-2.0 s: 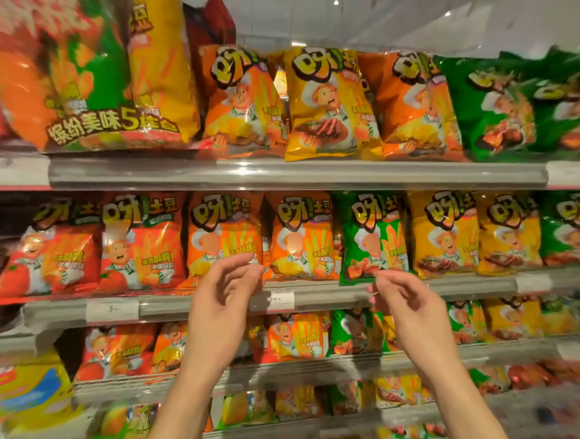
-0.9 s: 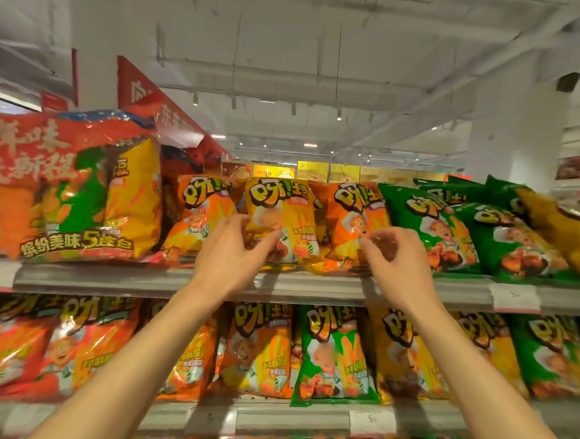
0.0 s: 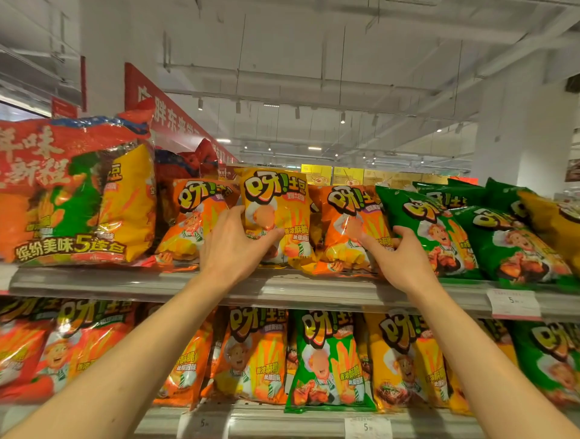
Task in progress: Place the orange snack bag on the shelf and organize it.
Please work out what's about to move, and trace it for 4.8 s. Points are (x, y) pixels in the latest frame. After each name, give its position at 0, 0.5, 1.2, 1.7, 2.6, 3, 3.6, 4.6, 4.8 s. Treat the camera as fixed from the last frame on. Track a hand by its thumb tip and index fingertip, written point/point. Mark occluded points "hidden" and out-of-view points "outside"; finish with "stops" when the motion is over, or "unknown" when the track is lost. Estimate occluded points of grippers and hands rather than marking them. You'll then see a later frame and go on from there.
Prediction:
yellow potato snack bag: (275, 215) (246, 200) (200, 198) (288, 199) (347, 229) (346, 228) (345, 232) (351, 232) (351, 232)
orange potato snack bag: (353, 228) (348, 226) (278, 226) (279, 226) (281, 225) (279, 226) stops
left hand: (286, 228)/(254, 213) (249, 204)/(219, 193) (200, 206)/(179, 193) (297, 204)/(270, 188) (283, 239)/(263, 205) (278, 241)/(261, 205) (273, 249)/(259, 209) (233, 324)/(231, 307) (247, 382)/(246, 364)
right hand: (361, 230)/(395, 223) (360, 226)/(379, 225) (285, 229)/(305, 224) (319, 204)/(314, 205) (372, 227)/(388, 210) (347, 240)/(373, 218) (348, 250)/(376, 220) (371, 333)/(374, 322) (381, 405)/(375, 399)

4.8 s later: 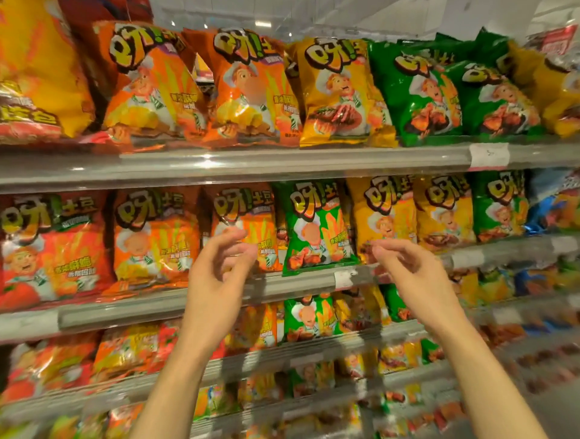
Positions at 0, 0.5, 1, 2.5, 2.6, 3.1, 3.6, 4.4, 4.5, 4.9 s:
green potato snack bag: (417, 92) (417, 92) (417, 92) (424, 75) (429, 64) (448, 74) (564, 69) outside outside outside
yellow potato snack bag: (548, 91) (548, 91) (548, 91) (548, 91) (548, 91) (548, 91) (548, 91) (521, 94) (524, 95) (537, 54)
left hand: (253, 249)/(249, 235) (389, 275)/(387, 266) (439, 225)/(436, 218) (449, 87)/(424, 58) (458, 78)/(427, 47) (492, 87)/(454, 55) (565, 71)/(560, 56) outside/(533, 75) outside/(538, 68) outside/(547, 11)
right hand: (376, 250)/(371, 246) (481, 282)/(473, 280) (511, 255)/(512, 248) (470, 90)/(458, 76) (475, 82)/(464, 69) (500, 64)/(467, 69) outside outside outside outside

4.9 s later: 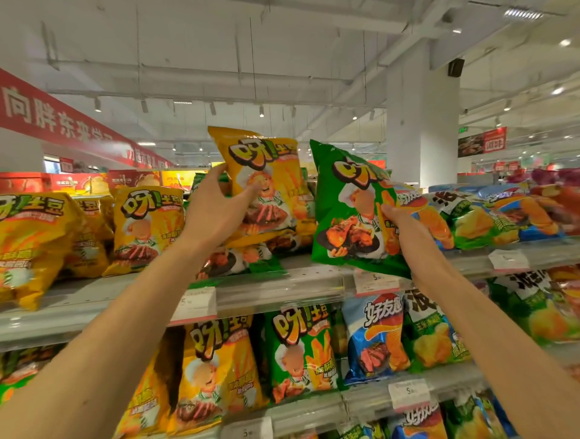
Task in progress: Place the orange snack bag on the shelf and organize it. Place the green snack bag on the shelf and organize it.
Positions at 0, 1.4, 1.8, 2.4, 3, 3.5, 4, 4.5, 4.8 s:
green potato snack bag: (357, 210) (291, 221) (280, 221) (286, 222) stops
yellow potato snack bag: (263, 187) (143, 237) (145, 236) (138, 231) stops
left hand: (259, 178)/(226, 158) (134, 242)/(104, 210) (147, 245)/(127, 210) (127, 274)/(125, 256) outside/(121, 432) (312, 420)/(307, 408) (379, 368)/(373, 358) (378, 299)/(374, 289) (400, 244)/(396, 239)
right hand: (382, 205)/(367, 214) (291, 223)/(321, 201) (280, 229)/(308, 205) (285, 259)/(310, 233) outside (433, 400)/(427, 401) (480, 375)/(474, 379) (467, 294)/(462, 294) (467, 235)/(463, 232)

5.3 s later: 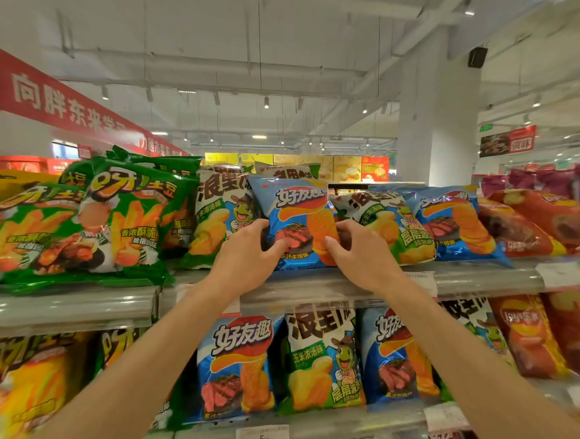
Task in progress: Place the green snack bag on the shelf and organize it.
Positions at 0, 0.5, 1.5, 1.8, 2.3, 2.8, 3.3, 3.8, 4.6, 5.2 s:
blue chip bag: (299, 222) (301, 222) (301, 225) (307, 257) (307, 257) (317, 211) (370, 229) (371, 230) (380, 227) (380, 227)
green and white chip bag: (388, 224) (378, 226) (346, 184) (293, 198) (245, 203) (245, 209) (276, 213) (278, 214) (299, 226) (297, 228)
left hand: (289, 235)/(275, 223) (288, 236)/(270, 219) (272, 207)/(288, 202) (275, 184)/(278, 198) (237, 201)/(214, 195) (242, 212)/(221, 205) (275, 220)/(246, 207) (275, 218)/(252, 212) (243, 240)/(218, 207) (235, 230)/(209, 196)
right hand: (323, 236)/(329, 228) (371, 220)/(401, 198) (351, 186)/(382, 168) (337, 175)/(331, 163) (324, 194)/(332, 187) (337, 209)/(338, 223) (388, 219)/(407, 207) (370, 213)/(377, 203) (320, 219)/(332, 209) (305, 220)/(324, 195)

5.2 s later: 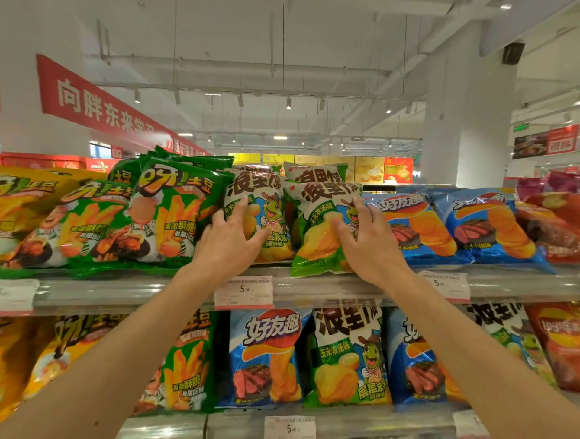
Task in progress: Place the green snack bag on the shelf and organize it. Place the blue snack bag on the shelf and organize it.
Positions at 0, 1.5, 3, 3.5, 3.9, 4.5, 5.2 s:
green and white chip bag: (509, 337) (509, 337) (509, 337) (509, 337) (509, 337) (509, 337) (541, 356)
left hand: (268, 226)/(244, 193) (238, 277)/(243, 257) (344, 375)/(332, 344) (355, 370)/(322, 322) (358, 371)/(328, 323) (358, 368)/(329, 321) (365, 361)/(340, 317)
right hand: (336, 218)/(354, 195) (353, 250)/(350, 242) (415, 358)/(442, 335) (410, 356)/(442, 331) (417, 360)/(439, 330) (425, 360)/(439, 333) (480, 352)/(489, 332)

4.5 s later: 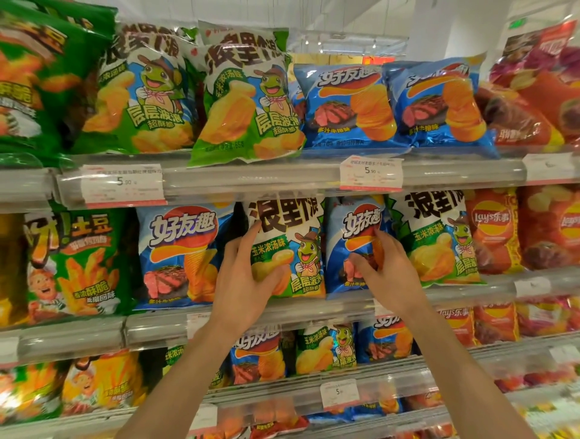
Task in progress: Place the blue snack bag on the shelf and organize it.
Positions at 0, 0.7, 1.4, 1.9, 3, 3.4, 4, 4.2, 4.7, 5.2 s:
green and white chip bag: (439, 237) (441, 235) (428, 237) (381, 262) (171, 296) (134, 297) (73, 297) (72, 298) (136, 280) (197, 252)
blue chip bag: (181, 255) (181, 255) (181, 255) (181, 255) (181, 255) (207, 249) (177, 256) (172, 257) (254, 268) (285, 271)
left hand: (283, 265)/(254, 221) (291, 258)/(267, 218) (302, 262)/(299, 248) (386, 255)/(367, 238) (123, 325)/(125, 278) (79, 316)/(84, 280) (9, 309)/(29, 286) (7, 308)/(28, 286) (91, 280)/(92, 265) (182, 250)/(167, 231)
right hand: (353, 255)/(373, 229) (407, 244)/(420, 226) (422, 239)/(447, 214) (420, 266)/(410, 245) (214, 282)/(223, 275) (188, 275)/(210, 262) (190, 249)/(202, 252) (193, 250)/(200, 256) (282, 270)/(278, 271) (313, 285)/(317, 300)

